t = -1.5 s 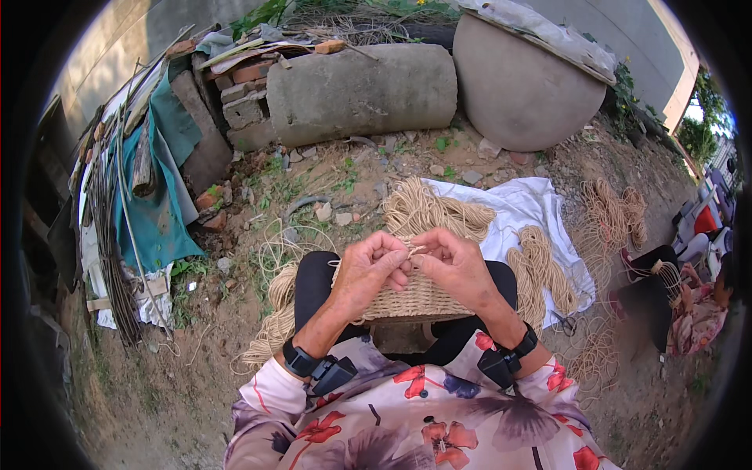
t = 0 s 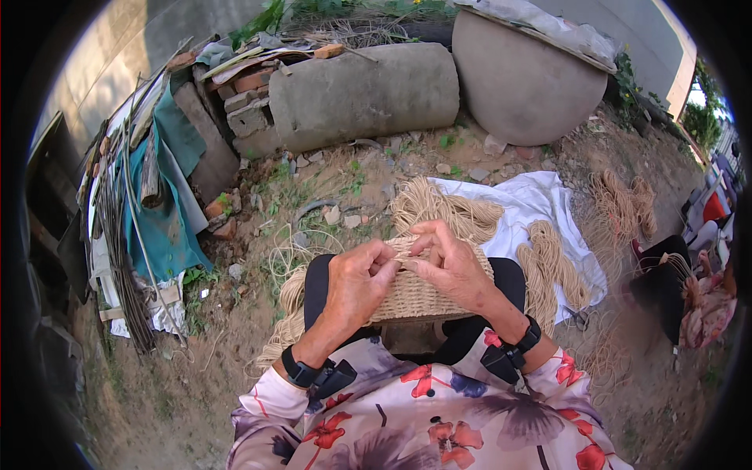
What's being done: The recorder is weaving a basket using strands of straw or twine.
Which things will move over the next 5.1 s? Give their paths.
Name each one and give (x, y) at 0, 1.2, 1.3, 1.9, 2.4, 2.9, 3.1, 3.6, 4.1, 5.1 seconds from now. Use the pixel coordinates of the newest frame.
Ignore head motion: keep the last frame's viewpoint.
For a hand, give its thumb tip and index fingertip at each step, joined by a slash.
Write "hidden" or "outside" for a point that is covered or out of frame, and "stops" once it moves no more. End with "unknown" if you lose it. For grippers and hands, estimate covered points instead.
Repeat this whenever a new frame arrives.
right hand: (414, 259)/(415, 239) (415, 270)/(419, 268) (414, 270)/(418, 268) (417, 273)/(421, 269) (418, 271)/(420, 268) (414, 266)/(419, 263) (418, 271)/(421, 270) (422, 271)/(426, 266) (424, 270)/(428, 264) (416, 277)/(416, 267)

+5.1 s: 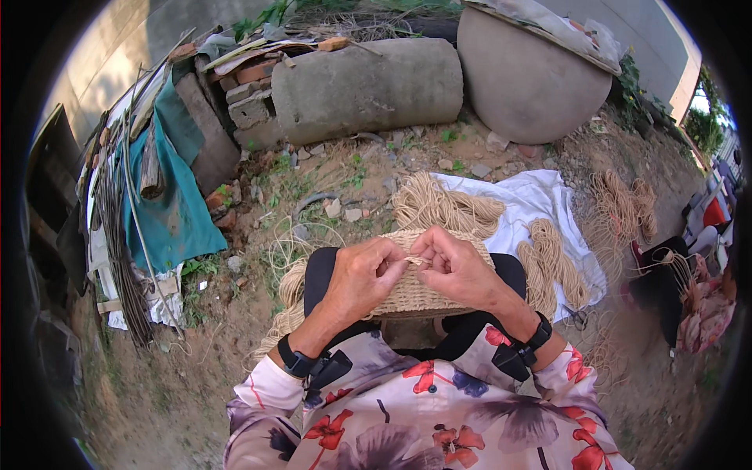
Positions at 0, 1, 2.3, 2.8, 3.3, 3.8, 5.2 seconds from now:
strand of straw twine: (414, 261) (393, 254) (388, 262) (398, 260) (388, 259) (389, 263) (374, 262)
left hand: (401, 265)/(397, 257) (386, 259)/(383, 256) (376, 267)/(373, 262) (386, 268)/(382, 263) (374, 268)/(370, 267) (374, 263)/(378, 258) (373, 270)/(372, 266)
right hand: (420, 271)/(421, 260) (440, 259)/(445, 258) (424, 268)/(430, 265) (426, 260)/(432, 257) (415, 259)/(419, 256) (423, 262)/(428, 261) (480, 264)/(480, 259)

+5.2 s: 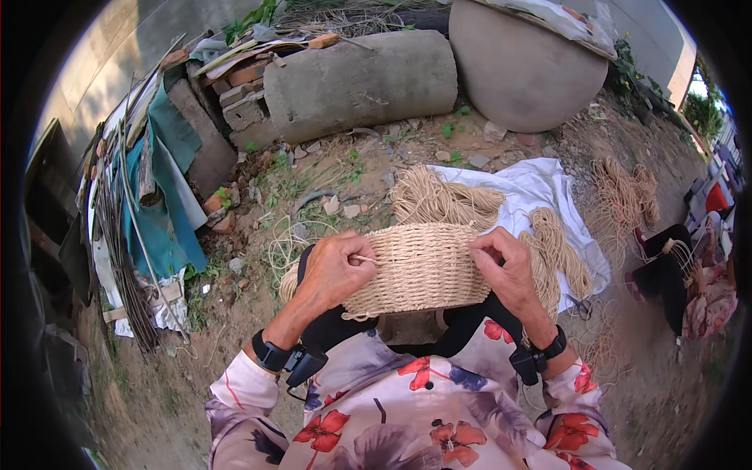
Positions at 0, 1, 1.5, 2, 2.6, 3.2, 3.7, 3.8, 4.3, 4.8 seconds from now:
strand of straw twine: (367, 258) (367, 263) (358, 273) (340, 275) (346, 281) (393, 265) (395, 254) (358, 238) (330, 239) (348, 249)
left hand: (366, 267)/(365, 263) (371, 266)/(365, 271) (356, 277)/(352, 272) (325, 278)/(327, 272) (360, 283)/(350, 282) (389, 275)/(377, 276) (387, 248)/(383, 248) (353, 228)/(360, 229) (333, 243)/(337, 233) (344, 254)/(343, 248)
right hand: (475, 257)/(475, 252) (418, 280)/(411, 262) (427, 279)/(415, 258) (422, 284)/(419, 255) (428, 281)/(411, 259) (430, 281)/(407, 264) (425, 280)/(416, 261) (423, 290)/(417, 265) (424, 305)/(426, 280) (425, 299)/(428, 271)

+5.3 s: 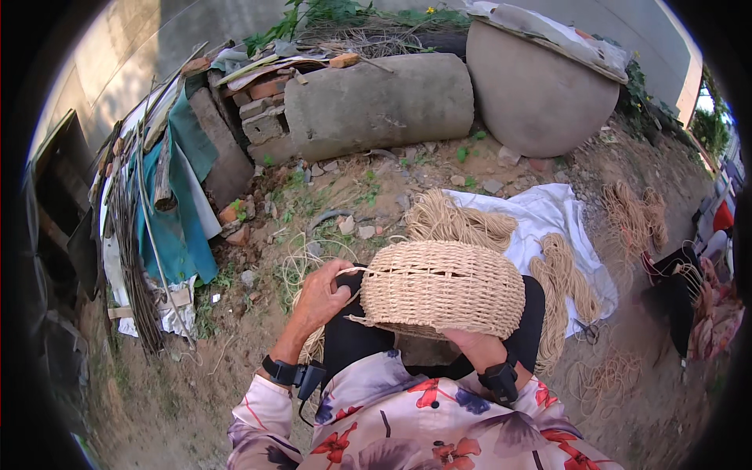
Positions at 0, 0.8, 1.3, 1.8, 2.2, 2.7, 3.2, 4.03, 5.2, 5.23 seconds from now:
strand of straw twine: (351, 270) (376, 271) (392, 287) (387, 291) (394, 288) (392, 285) (351, 273) (358, 275) (379, 248) (378, 249)
left hand: (342, 292)/(347, 275) (375, 274)/(368, 285) (386, 287)/(381, 287) (378, 297)/(384, 288) (374, 302)/(387, 287) (382, 296)/(386, 284) (315, 265)/(316, 258) (377, 299)/(378, 293) (368, 297)/(365, 298) (369, 298)/(367, 298)
right hand: (439, 317)/(439, 287) (413, 310)/(419, 289) (438, 325)/(443, 295) (424, 321)/(432, 288) (434, 312)/(431, 287) (422, 326)/(427, 294) (457, 337)/(450, 318) (440, 330)/(432, 310) (450, 309)/(432, 298) (451, 305)/(432, 296)

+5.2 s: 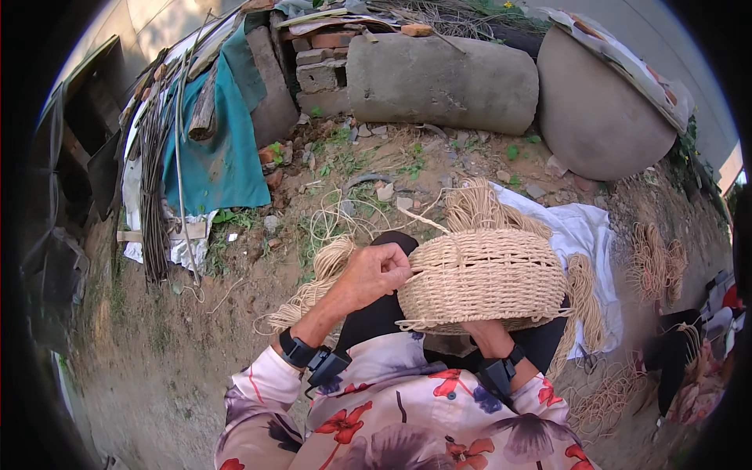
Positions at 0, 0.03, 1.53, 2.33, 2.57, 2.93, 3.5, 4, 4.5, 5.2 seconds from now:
strand of straw twine: (423, 221) (420, 222) (447, 211) (439, 210) (450, 204) (445, 192) (461, 183) (391, 264) (384, 262) (356, 284)
strand of straw twine: hidden hidden hidden hidden hidden hidden hidden (383, 281) (375, 289) (359, 288)
left hand: (410, 268)/(406, 268) (411, 269)/(407, 269) (412, 266)/(407, 263) (416, 277)/(416, 272) (425, 273)/(424, 268) (426, 263)/(420, 265) (407, 261)/(403, 262) (370, 281)/(367, 270) (372, 274)/(368, 273) (313, 304)/(306, 302)
right hand: (479, 301)/(463, 285) (480, 297)/(464, 283) (474, 289)/(457, 271) (480, 291)/(461, 274) (468, 304)/(462, 281) (463, 314)/(459, 289) (469, 319)/(459, 296) (472, 329)/(460, 304) (473, 307)/(463, 298) (469, 320)/(458, 308)

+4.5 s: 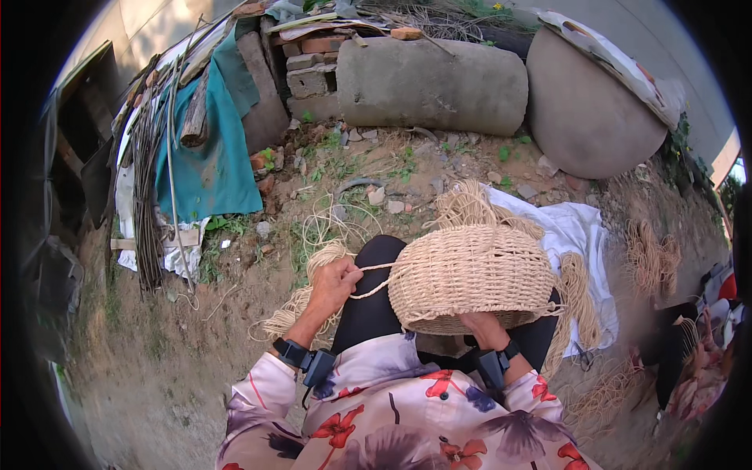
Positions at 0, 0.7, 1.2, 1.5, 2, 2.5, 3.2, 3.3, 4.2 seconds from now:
strand of straw twine: (376, 267) (350, 289) (378, 268) (345, 293) (364, 273) (204, 326) stops
strand of straw twine: (369, 293) (353, 293) (366, 309) (357, 305) (367, 293) (366, 299) (405, 273) stops
left hand: (366, 278)/(362, 277) (307, 309)/(301, 308) (352, 279)/(351, 283) (278, 323)/(273, 313) (327, 284)/(327, 292) (315, 285)/(314, 274) (402, 272)/(396, 277) (406, 273)/(397, 278) (395, 275)/(388, 274)
right hand: (467, 308)/(456, 299) (463, 321)/(451, 310) (467, 315)/(456, 309) (466, 323)/(459, 311) (475, 311)/(468, 299) (465, 323)/(457, 313) (464, 334)/(455, 320) (467, 331)/(455, 318) (445, 329)/(440, 307)

